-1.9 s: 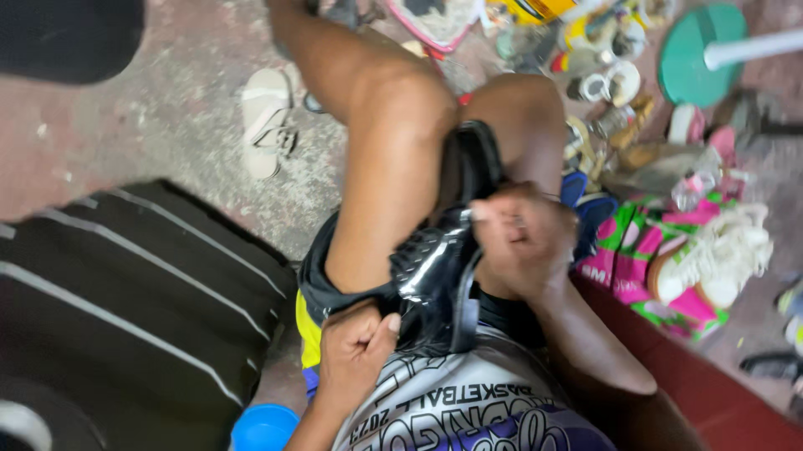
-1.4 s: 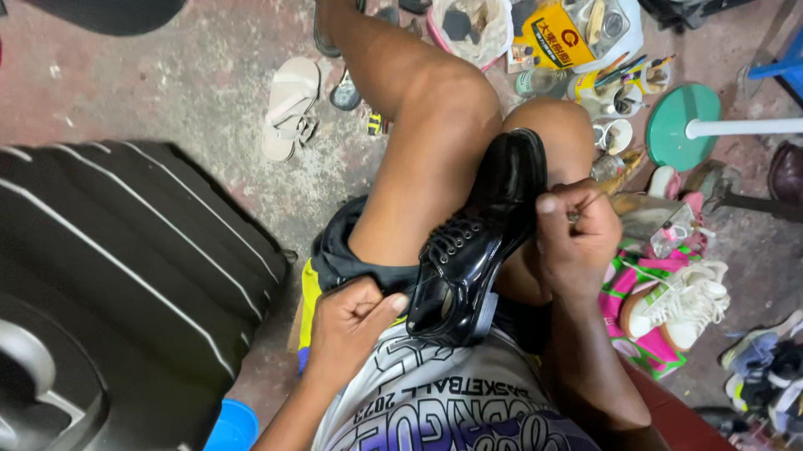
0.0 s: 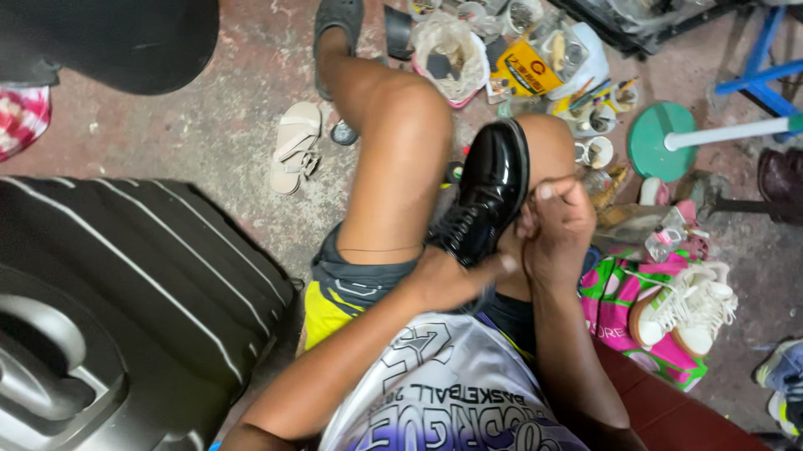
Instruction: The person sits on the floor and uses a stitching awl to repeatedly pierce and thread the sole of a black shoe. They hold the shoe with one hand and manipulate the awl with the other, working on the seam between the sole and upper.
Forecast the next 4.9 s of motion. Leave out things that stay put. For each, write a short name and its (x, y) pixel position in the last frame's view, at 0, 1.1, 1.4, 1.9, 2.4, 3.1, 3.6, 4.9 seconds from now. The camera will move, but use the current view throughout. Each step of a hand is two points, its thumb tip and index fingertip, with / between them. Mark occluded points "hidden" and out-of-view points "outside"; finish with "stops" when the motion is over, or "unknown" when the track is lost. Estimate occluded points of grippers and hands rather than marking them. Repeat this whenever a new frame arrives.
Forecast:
black leather shoe: (483, 213) (432, 263) (431, 249) (434, 225) (431, 217) (437, 226) (473, 246) (448, 234)
stitching awl: hidden (476, 240) (474, 235) (517, 228) (495, 212) (506, 224) (547, 256) (539, 245)
black thread: (376, 251) (598, 213) (598, 213) (598, 213) (598, 213) (598, 213) (376, 204) (542, 195)
left hand: (506, 268)/(494, 221) (354, 280)/(413, 247) (354, 278)/(409, 237) (428, 266)/(431, 236) (436, 268)/(434, 248) (441, 278)/(439, 253) (342, 255)/(335, 218) (432, 268)/(441, 240)
right hand: (546, 187)/(549, 198) (487, 257)/(476, 234) (491, 254)/(478, 226) (505, 226)/(492, 210) (500, 213)/(483, 198) (490, 223)/(487, 214) (531, 253)/(530, 254) (515, 244)/(502, 229)

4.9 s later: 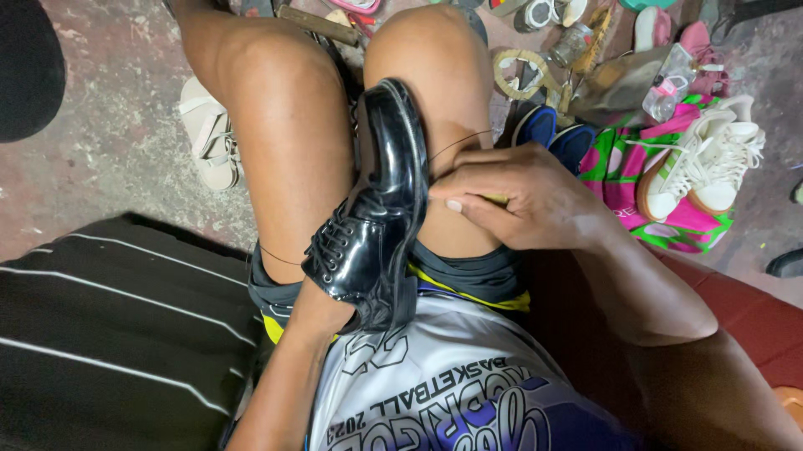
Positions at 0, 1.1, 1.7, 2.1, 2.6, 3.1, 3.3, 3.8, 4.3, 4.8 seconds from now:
black leather shoe: (375, 213) (363, 215) (359, 213) (360, 214) (363, 215) (389, 198) (389, 198) (389, 198) (389, 198) (374, 166)
stitching awl: (483, 197) (439, 195) (413, 186) (419, 191) (425, 198) (456, 207) (449, 214) (443, 167) (427, 188) (408, 211)
black thread: (458, 142) (451, 142) (258, 265) (431, 147) (433, 163) (430, 183) (440, 187) (467, 158) (455, 166) (439, 192)
left hand: (378, 249)/(379, 213) (383, 242)/(389, 210) (359, 222)/(378, 205) (374, 231)/(385, 209) (350, 236)/(368, 216) (282, 300)/(267, 278) (404, 249)/(387, 223) (320, 200)/(302, 178) (313, 215)/(296, 181) (428, 236)/(414, 133)
right hand: (453, 204)/(433, 190) (443, 203)/(418, 192) (427, 185)/(404, 180) (420, 202)/(408, 184) (416, 212)/(453, 192) (442, 221)/(495, 205) (432, 231)/(483, 213) (448, 167)/(449, 155) (511, 163)/(522, 127) (411, 226)/(415, 208)

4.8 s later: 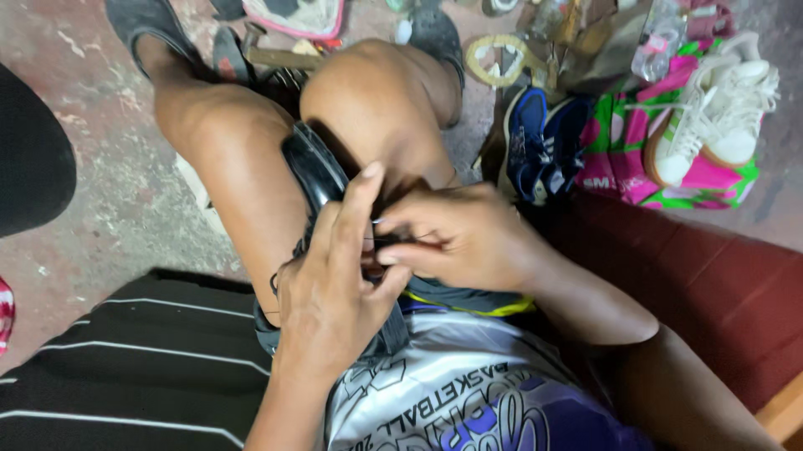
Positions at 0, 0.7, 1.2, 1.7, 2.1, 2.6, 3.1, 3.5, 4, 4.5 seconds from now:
black leather shoe: (329, 207) (329, 193) (327, 193) (333, 196) (347, 243) (328, 266) (339, 257) (338, 252) (357, 241) (354, 243)
stitching awl: (391, 229) (447, 198) (482, 178) (480, 184) (479, 189) (432, 216) (425, 202) (423, 195) (429, 214) (440, 198)
black thread: (374, 232) (428, 209) (434, 232) (412, 190) (420, 201) (305, 308) (345, 363) (358, 330) (379, 280) (406, 212)
left hand: (414, 250)/(366, 162) (425, 262)/(355, 153) (426, 262)/(348, 154) (430, 267)/(352, 158) (307, 297)/(265, 252) (312, 312)/(304, 320) (311, 380)/(314, 415) (341, 346)/(328, 324) (348, 290)/(362, 305) (346, 302)/(339, 283)
right hand: (397, 243)/(397, 224) (676, 40)/(705, 12) (481, 165)/(468, 170) (547, 132)/(536, 118) (469, 185)/(455, 155) (391, 244)/(400, 166) (379, 239)/(388, 167) (381, 238)/(386, 159) (401, 258)/(394, 146) (418, 225)/(423, 206)

